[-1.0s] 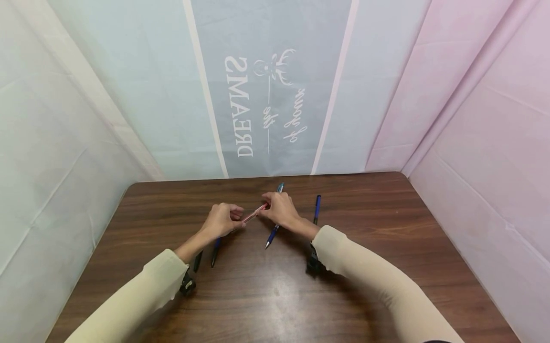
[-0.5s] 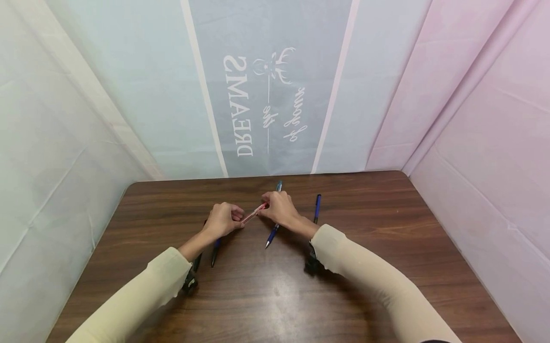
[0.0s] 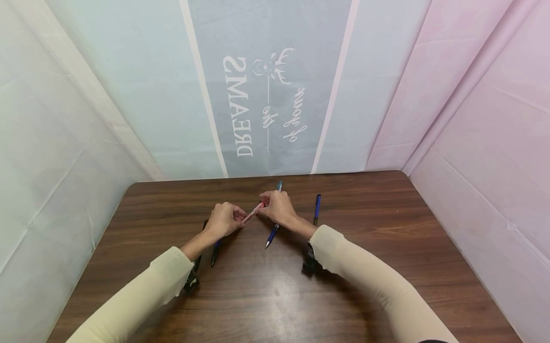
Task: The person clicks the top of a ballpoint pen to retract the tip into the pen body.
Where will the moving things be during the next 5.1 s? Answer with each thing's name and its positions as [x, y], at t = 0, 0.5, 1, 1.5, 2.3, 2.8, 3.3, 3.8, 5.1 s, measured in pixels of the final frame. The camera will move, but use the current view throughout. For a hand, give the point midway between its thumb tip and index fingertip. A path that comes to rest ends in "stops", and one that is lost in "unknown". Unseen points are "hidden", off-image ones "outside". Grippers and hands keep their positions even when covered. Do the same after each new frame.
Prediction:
left hand: [247, 222] [251, 221] [255, 217] [256, 217] [256, 214] [256, 215] stops
right hand: [261, 204] [262, 198] [262, 194] [262, 193] [260, 191] [256, 190] [253, 192] stops

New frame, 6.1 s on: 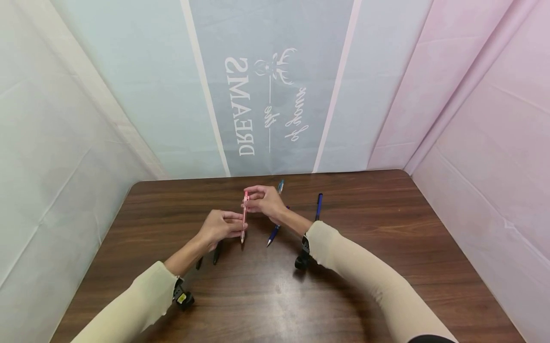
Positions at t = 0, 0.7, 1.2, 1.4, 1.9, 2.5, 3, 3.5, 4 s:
red and clear pen: [245, 217] [239, 226] [234, 233] [234, 234] [234, 236] [235, 238] [235, 237] [232, 242] [232, 242]
left hand: [247, 223] [243, 234] [241, 241] [240, 243] [239, 244] [239, 244] [240, 241] [242, 230] [250, 225]
right hand: [247, 198] [242, 208] [239, 215] [238, 217] [238, 219] [239, 222] [241, 218] [249, 214] [261, 214]

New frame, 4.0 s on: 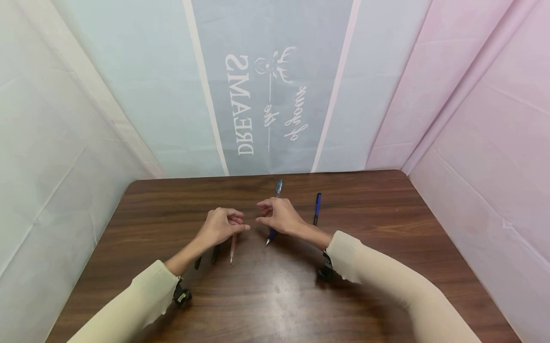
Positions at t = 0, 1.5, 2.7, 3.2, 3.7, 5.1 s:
blue and silver pen: [272, 234] [272, 234] [275, 219] [277, 223] [280, 219] [274, 216]
left hand: [249, 224] [274, 228] [278, 234] [278, 235] [279, 231] [276, 227]
right hand: [260, 214] [290, 208] [286, 208] [283, 203] [280, 200] [272, 198]

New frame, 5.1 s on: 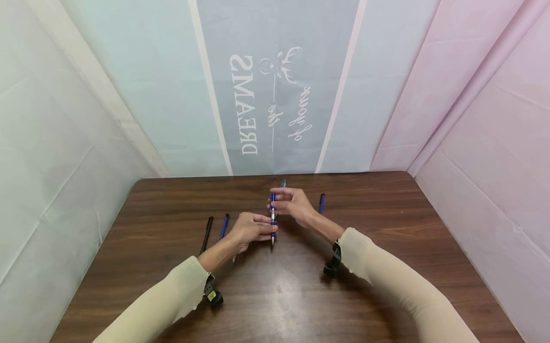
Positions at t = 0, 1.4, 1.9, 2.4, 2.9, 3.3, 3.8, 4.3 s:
blue and silver pen: [273, 218] [270, 220] [266, 222] [262, 224] [257, 226] [255, 229] [252, 233] [252, 235]
left hand: [278, 227] [275, 230] [271, 232] [267, 232] [262, 236] [259, 240] [257, 244] [256, 244]
right hand: [275, 198] [272, 199] [270, 200] [265, 203] [260, 208] [257, 211] [255, 215] [255, 217]

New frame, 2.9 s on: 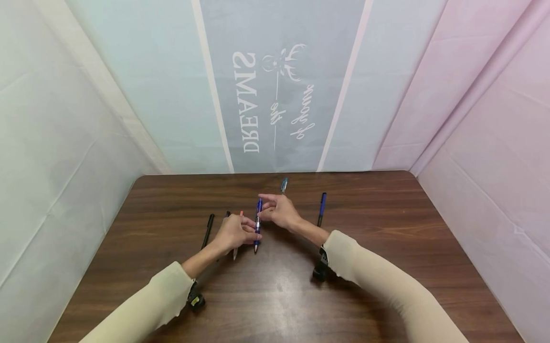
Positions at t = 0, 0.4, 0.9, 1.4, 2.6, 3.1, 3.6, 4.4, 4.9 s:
blue and silver pen: [258, 225] [256, 228] [254, 232] stops
left hand: [263, 234] [260, 238] [258, 242] [257, 243] [257, 230] [258, 216] [265, 206] [275, 198] [279, 197]
right hand: [262, 206] [258, 210] [257, 214] [256, 216] [263, 214] [273, 207] [283, 197] [290, 184] [289, 182]

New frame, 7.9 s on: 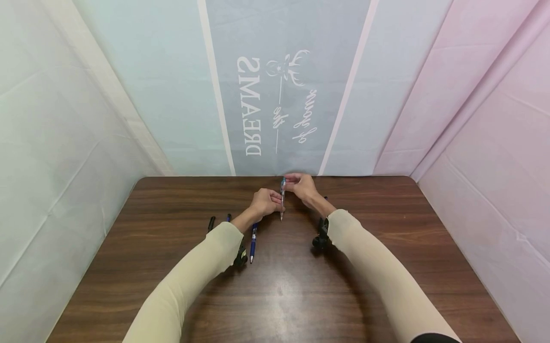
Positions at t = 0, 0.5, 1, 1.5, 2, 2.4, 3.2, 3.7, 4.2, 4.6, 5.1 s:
light blue clear pen: [283, 198] [283, 197] [282, 198] [282, 198] [281, 198] [283, 198] [281, 199] [280, 202] [279, 208] [277, 213] [274, 220]
left hand: [287, 207] [288, 205] [286, 203] [287, 204] [286, 204] [287, 204] [287, 205] [285, 209] [284, 215] [282, 220] [278, 228]
right hand: [287, 182] [288, 182] [286, 181] [285, 181] [284, 181] [284, 183] [285, 182] [284, 185] [282, 190] [280, 195] [277, 202]

